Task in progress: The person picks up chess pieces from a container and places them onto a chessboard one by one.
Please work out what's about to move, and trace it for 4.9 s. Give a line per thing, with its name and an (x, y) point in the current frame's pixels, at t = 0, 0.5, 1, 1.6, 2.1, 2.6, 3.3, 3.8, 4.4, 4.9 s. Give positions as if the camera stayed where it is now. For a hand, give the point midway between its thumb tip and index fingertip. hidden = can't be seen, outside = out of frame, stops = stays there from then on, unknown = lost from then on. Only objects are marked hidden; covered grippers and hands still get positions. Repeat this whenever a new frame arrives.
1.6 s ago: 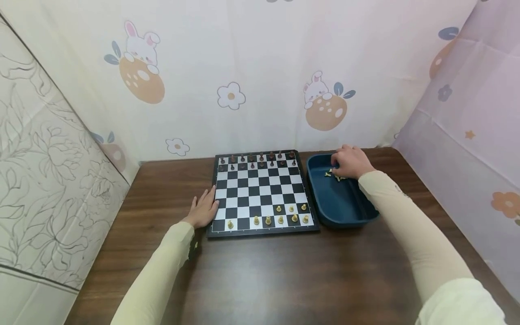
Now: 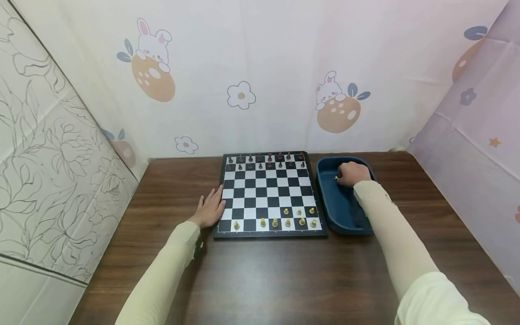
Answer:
gold chess pawn: (336, 178) (340, 176) (317, 182) (287, 190) (274, 206) (275, 212) stops
right hand: (349, 181) (351, 178) (341, 172) (293, 195) (282, 211) (291, 202) (336, 174) (351, 174) stops

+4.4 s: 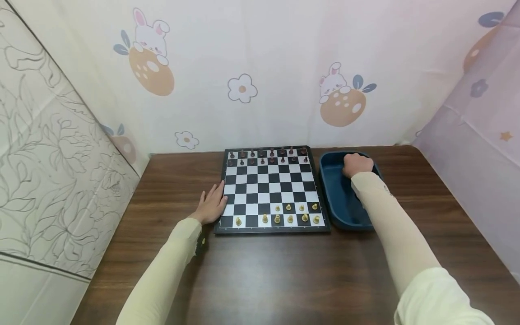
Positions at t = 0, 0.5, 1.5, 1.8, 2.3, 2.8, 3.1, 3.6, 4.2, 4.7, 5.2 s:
gold chess pawn: hidden (344, 168) (341, 163) (330, 164) (285, 186) (265, 205) stops
right hand: (356, 170) (358, 171) (352, 166) (342, 166) (296, 189) (276, 206) (275, 207) (273, 206) (312, 177) (349, 167) (363, 177)

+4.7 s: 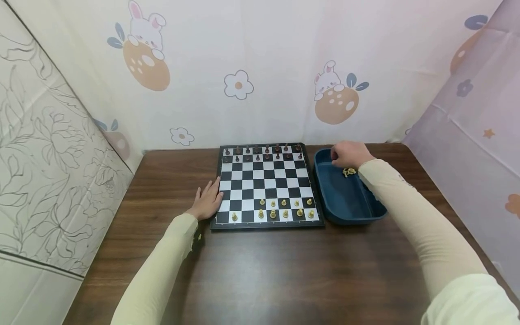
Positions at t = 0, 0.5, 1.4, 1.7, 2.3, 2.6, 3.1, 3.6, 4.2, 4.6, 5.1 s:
gold chess pawn: hidden hidden hidden hidden (337, 172) hidden hidden hidden (246, 201) stops
right hand: (343, 163) (356, 173) (356, 174) (357, 174) (352, 172) (342, 162) (290, 175) (265, 191) (256, 202) (274, 186) (322, 171)

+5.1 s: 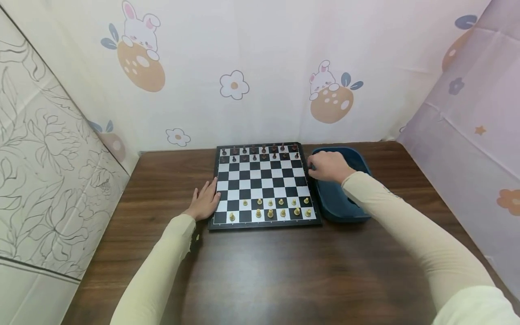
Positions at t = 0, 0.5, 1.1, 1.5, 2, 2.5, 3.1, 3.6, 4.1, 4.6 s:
gold chess pawn: hidden hidden hidden hidden hidden hidden hidden hidden (291, 167) (249, 184)
right hand: (319, 170) (343, 166) (349, 170) (350, 168) (349, 168) (345, 167) (336, 165) (327, 163) (298, 170) (256, 187)

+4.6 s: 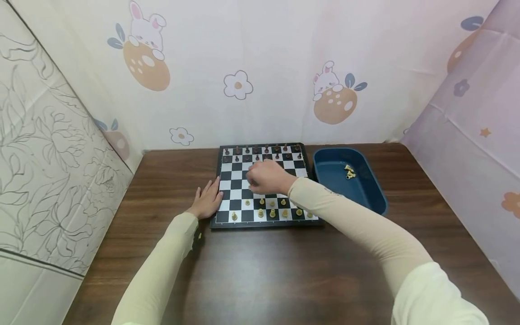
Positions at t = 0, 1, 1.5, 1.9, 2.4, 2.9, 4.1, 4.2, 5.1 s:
gold chess pawn: (251, 184) (235, 199) stops
gold chess pawn: hidden hidden hidden hidden hidden (347, 175) (346, 174) (344, 173) (283, 176)
right hand: (259, 187) (243, 202) (291, 177) (334, 159) (353, 166) (360, 173) (359, 175) (355, 173) (292, 176)

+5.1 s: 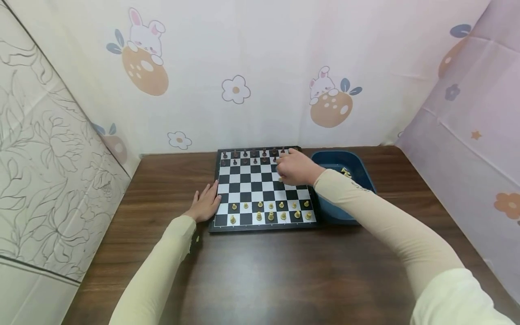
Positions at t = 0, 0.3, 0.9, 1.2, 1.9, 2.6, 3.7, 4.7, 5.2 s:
gold chess pawn: (281, 179) (256, 187) (228, 199) (221, 206) stops
right hand: (290, 179) (265, 186) (237, 198) (230, 202) (235, 198) (319, 160) (357, 176) (354, 173) (330, 166)

